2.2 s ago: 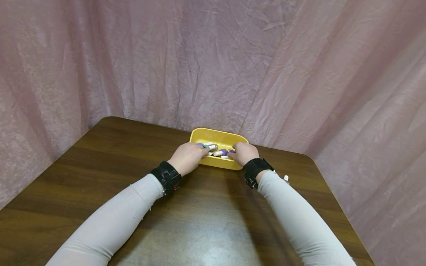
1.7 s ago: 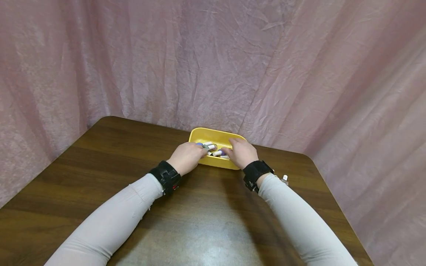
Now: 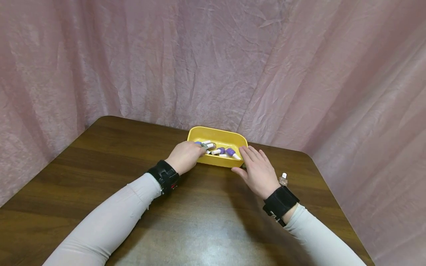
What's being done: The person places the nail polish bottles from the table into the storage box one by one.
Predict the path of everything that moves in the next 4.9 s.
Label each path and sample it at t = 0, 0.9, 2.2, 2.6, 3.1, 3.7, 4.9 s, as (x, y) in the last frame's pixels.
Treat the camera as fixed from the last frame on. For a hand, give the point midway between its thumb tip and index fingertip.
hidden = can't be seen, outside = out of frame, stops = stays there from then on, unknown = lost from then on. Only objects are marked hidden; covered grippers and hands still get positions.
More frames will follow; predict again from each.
clear nail polish bottle: hidden (255, 175) (257, 178) (257, 179) (257, 179) (256, 172) (249, 154)
right hand: (234, 158) (248, 170) (255, 171) (255, 173) (255, 174) (254, 167) (248, 150)

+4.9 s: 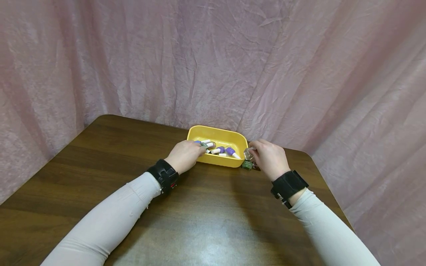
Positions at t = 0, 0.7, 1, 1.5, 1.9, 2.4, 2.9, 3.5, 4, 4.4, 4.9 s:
clear nail polish bottle: (249, 153) (242, 148) (241, 148) (239, 148) (238, 148) (237, 149) (238, 150) (239, 152) stops
right hand: (247, 149) (239, 144) (237, 144) (237, 145) (235, 145) (235, 146) (236, 147) (236, 145) (236, 146) (236, 149) (238, 156)

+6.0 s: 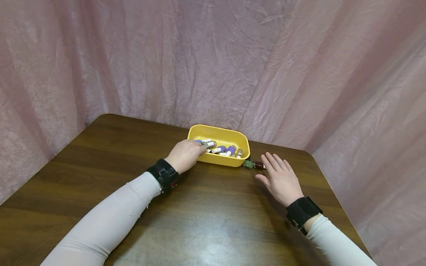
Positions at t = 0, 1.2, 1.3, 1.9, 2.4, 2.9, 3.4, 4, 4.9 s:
pale pink nail polish bottle: (284, 176) (284, 176) (284, 176) (284, 176) (281, 179) (280, 179) (279, 180) (277, 177) (265, 169)
right hand: (257, 166) (272, 170) (273, 171) (274, 175) (275, 178) (275, 179) (274, 179) (271, 176) (259, 167)

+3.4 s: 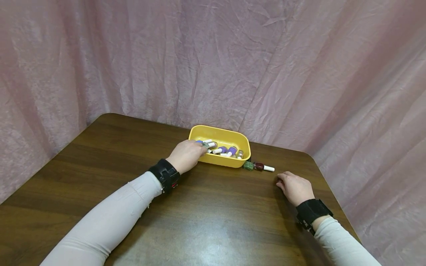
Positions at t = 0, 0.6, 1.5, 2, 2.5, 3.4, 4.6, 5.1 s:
pale pink nail polish bottle: (280, 181) (278, 178) (266, 170) (256, 162) (246, 156) (238, 153) stops
right hand: (275, 180) (271, 177) (260, 168) (249, 160) (241, 154) (231, 153) stops

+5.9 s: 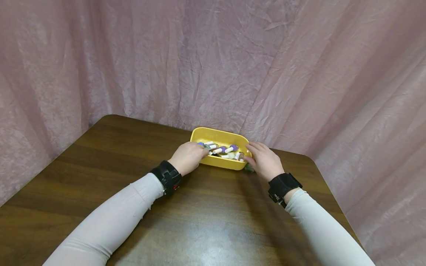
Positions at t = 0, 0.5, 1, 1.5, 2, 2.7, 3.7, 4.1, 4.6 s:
right hand: (243, 152) (250, 157) (255, 160) (257, 163) (256, 165) (256, 167) (256, 168) stops

